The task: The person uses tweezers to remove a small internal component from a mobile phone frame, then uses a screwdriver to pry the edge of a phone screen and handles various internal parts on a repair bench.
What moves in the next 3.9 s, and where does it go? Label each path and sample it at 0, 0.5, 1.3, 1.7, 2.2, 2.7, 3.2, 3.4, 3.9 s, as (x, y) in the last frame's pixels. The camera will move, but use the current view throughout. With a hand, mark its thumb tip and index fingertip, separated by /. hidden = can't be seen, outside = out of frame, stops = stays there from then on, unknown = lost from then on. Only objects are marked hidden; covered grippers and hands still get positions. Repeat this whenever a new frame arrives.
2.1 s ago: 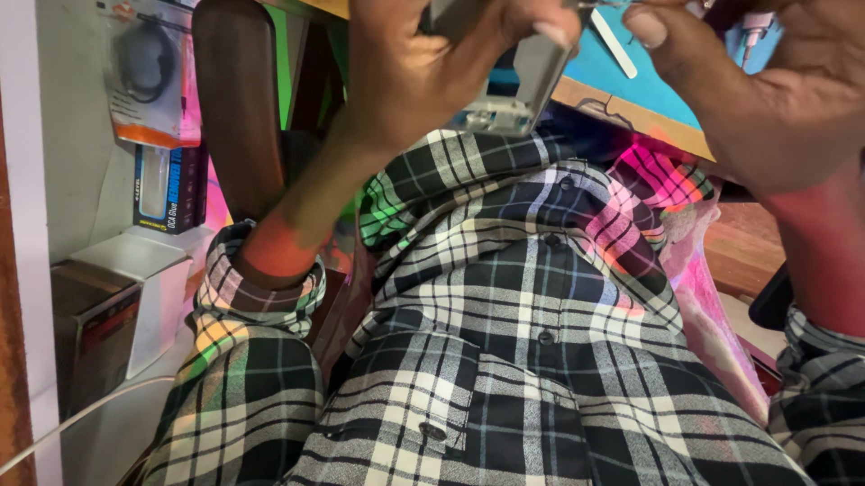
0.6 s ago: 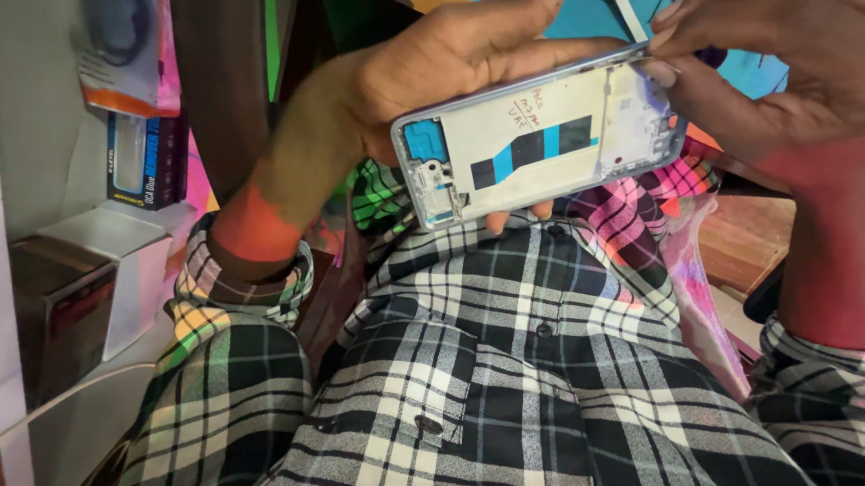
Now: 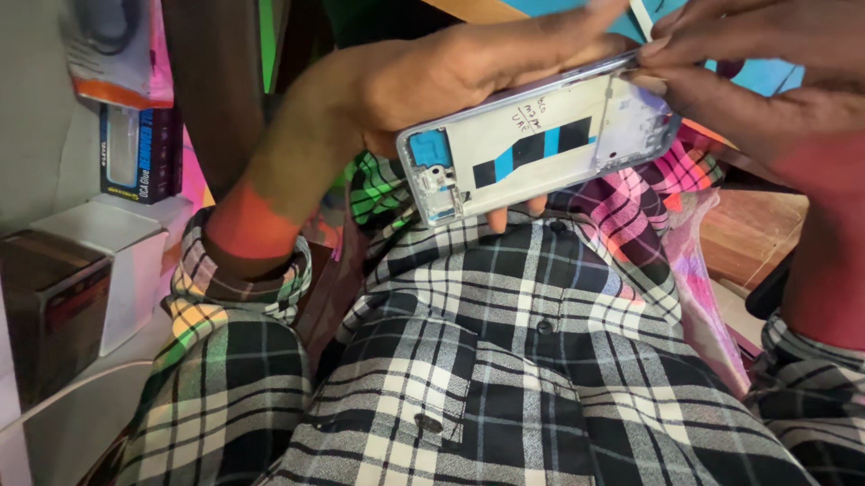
silver phone frame with black and blue tape: (538, 140) (546, 150) (569, 146) (572, 154) (578, 154) (570, 161) (569, 164) (569, 162) (587, 148)
left hand: (586, 16)/(603, 134) (566, 93)/(585, 159) (603, 98)/(648, 100) (617, 95)/(638, 126) (623, 103)/(640, 153) (585, 104)/(604, 156) (568, 106)/(598, 153) (565, 106)/(603, 136) (576, 114)/(624, 144)
right hand: (648, 86)/(660, 60) (652, 93)/(658, 53) (661, 81)/(660, 49) (684, 76)/(672, 45) (679, 100)/(659, 55) (660, 101)/(661, 82) (668, 106)/(669, 81) (672, 100)/(675, 89) (664, 118)/(658, 71)

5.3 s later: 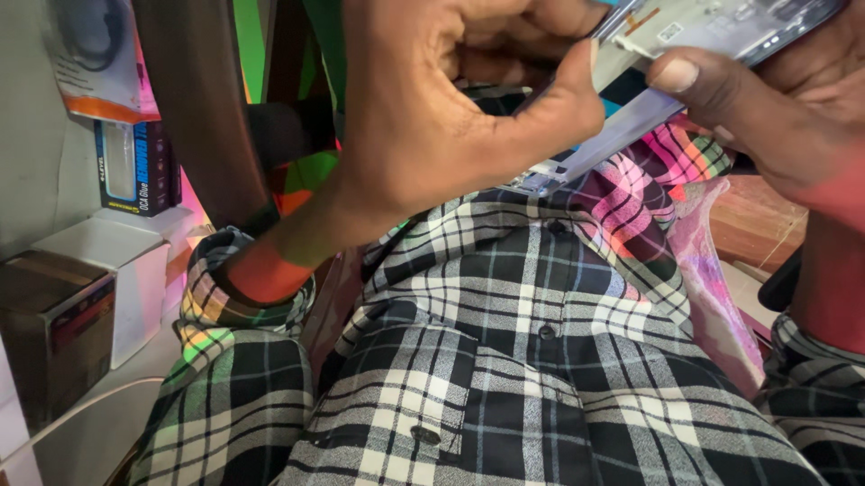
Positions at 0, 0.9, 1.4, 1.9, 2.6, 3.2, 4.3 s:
silver phone frame with black and blue tape: (649, 78) (641, 95) (650, 104) (641, 106) (637, 106) (636, 102) (634, 96)
left hand: (599, 59)/(582, 62) (585, 58)/(564, 62) (586, 55)/(570, 49) (590, 53)/(560, 57) (581, 54)/(557, 64) (580, 50)/(549, 68) (587, 53)/(571, 52)
right hand: (672, 76)/(659, 75) (658, 87)/(661, 71) (667, 81)/(665, 91) (664, 86)/(667, 81) (652, 86)/(659, 91) (650, 85)/(656, 99) (651, 84)/(667, 126)

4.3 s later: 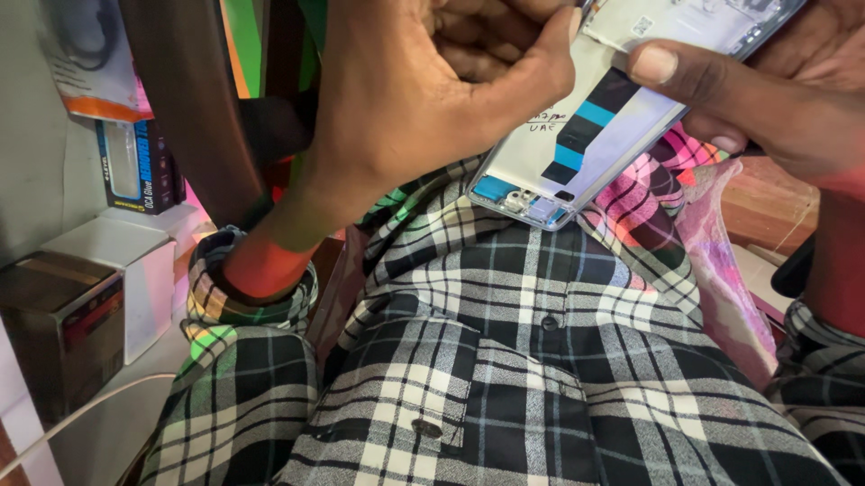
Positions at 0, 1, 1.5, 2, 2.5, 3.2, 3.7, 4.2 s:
silver phone frame with black and blue tape: (624, 76) (619, 84) (617, 87) (620, 83) (636, 51) (627, 63) (624, 68) (618, 68)
left hand: (570, 31)/(553, 31) (556, 39)/(537, 32) (549, 44)/(544, 32) (549, 41)/(545, 29) (603, 32)/outside (604, 83)/(610, 11) (591, 61)/(597, 7) (600, 68)/(597, 11)
right hand: (644, 62)/(665, 105) (631, 75)/(676, 138) (631, 81)/(668, 142) (631, 71)/(650, 117) (659, 50)/(681, 13) (645, 98)/(686, 57) (635, 74)/(623, 77) (629, 76)/(625, 75)

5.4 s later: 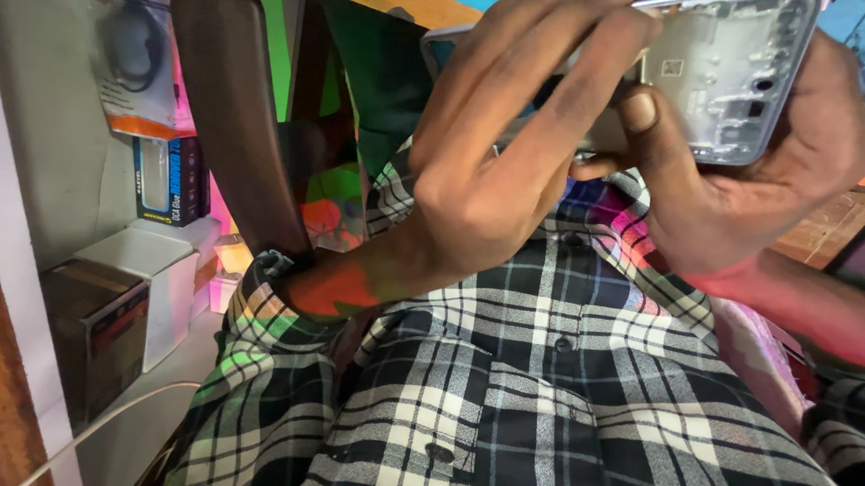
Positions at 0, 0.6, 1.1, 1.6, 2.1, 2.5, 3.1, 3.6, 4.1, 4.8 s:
silver phone frame with black and blue tape: (635, 74) (688, 47) (698, 98) (687, 95) (518, 60) (554, 87) (642, 47) (635, 15) (627, 21) (620, 36)
metal tweezers: hidden (652, 4) (652, 4) (652, 4) (652, 4) outside outside (856, 15) (833, 26) (806, 38)
left hand: (619, 109)/(624, 17) (617, 74)/(601, 14) (637, 123)/(630, 96) (616, 164)/(585, 47) (582, 150)/outside (615, 167)/outside (577, 84)/outside (539, 32)/outside (541, 39)/outside (548, 47)/(543, 15)
right hand: (655, 103)/(708, 58) (733, 45)/(736, 42) (729, 72)/(786, 64) (714, 78)/(773, 31) (689, 40)/outside (661, 14)/outside (745, 9)/(747, 29) (706, 46)/outside (703, 58)/(783, 14) (687, 61)/(768, 10)

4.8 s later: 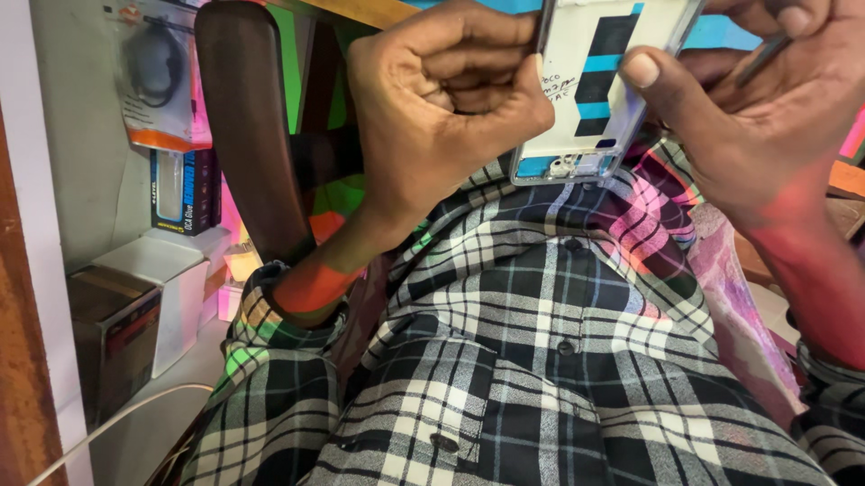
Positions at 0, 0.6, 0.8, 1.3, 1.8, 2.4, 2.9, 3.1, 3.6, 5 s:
silver phone frame with black and blue tape: (608, 57) (603, 62) (599, 63) (598, 66) (589, 69) (583, 74) (590, 69) (588, 70) (586, 75) (587, 81)
metal tweezers: (762, 58) (750, 58) (745, 63) (747, 64) (737, 68) (720, 66) (733, 63) (733, 65) (736, 69) (723, 71)
left hand: (543, 67)/(537, 38) (537, 65)/(531, 43) (534, 68)/(528, 44) (537, 66)/(526, 45) (532, 67)/(514, 53) (535, 73)/(518, 67) (536, 60)/(523, 56) (536, 62)/(522, 57) (531, 69)/(514, 71) (530, 59)/(519, 4)
right hand: (672, 78)/(743, 32) (650, 63)/(737, 22) (652, 80)/(729, 31) (645, 75)/(723, 24) (637, 83)/(713, 18) (620, 81)/(697, 28) (632, 78)/(706, 18) (634, 79)/(708, 23) (629, 92)/(710, 30) (631, 84)/(696, 22)

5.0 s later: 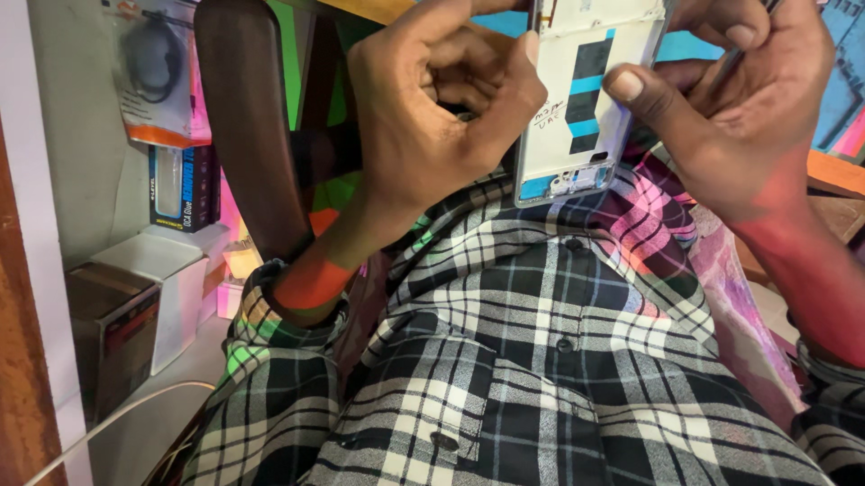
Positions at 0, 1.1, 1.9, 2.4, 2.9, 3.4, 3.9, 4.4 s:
silver phone frame with black and blue tape: (589, 74) (648, 98) (651, 100) (662, 97) (657, 104) stops
metal tweezers: (730, 61) (761, 57) (769, 71) (766, 72) (764, 69) (762, 65) (766, 70) (756, 80)
left hand: (531, 52)/outside (594, 94)/(608, 55) (603, 107)/(615, 61) (616, 114)/(627, 69) (599, 106)/(608, 79) (594, 97)/(608, 71) (594, 99)/(609, 75) (595, 104)/(605, 83)
right hand: (635, 78)/(702, 14) (646, 82)/(740, 8) (643, 100)/(749, 36) (640, 101)/(759, 46) (633, 99)/(737, 21) (639, 106)/(737, 24) (636, 107)/(745, 27) (631, 111)/(741, 74)

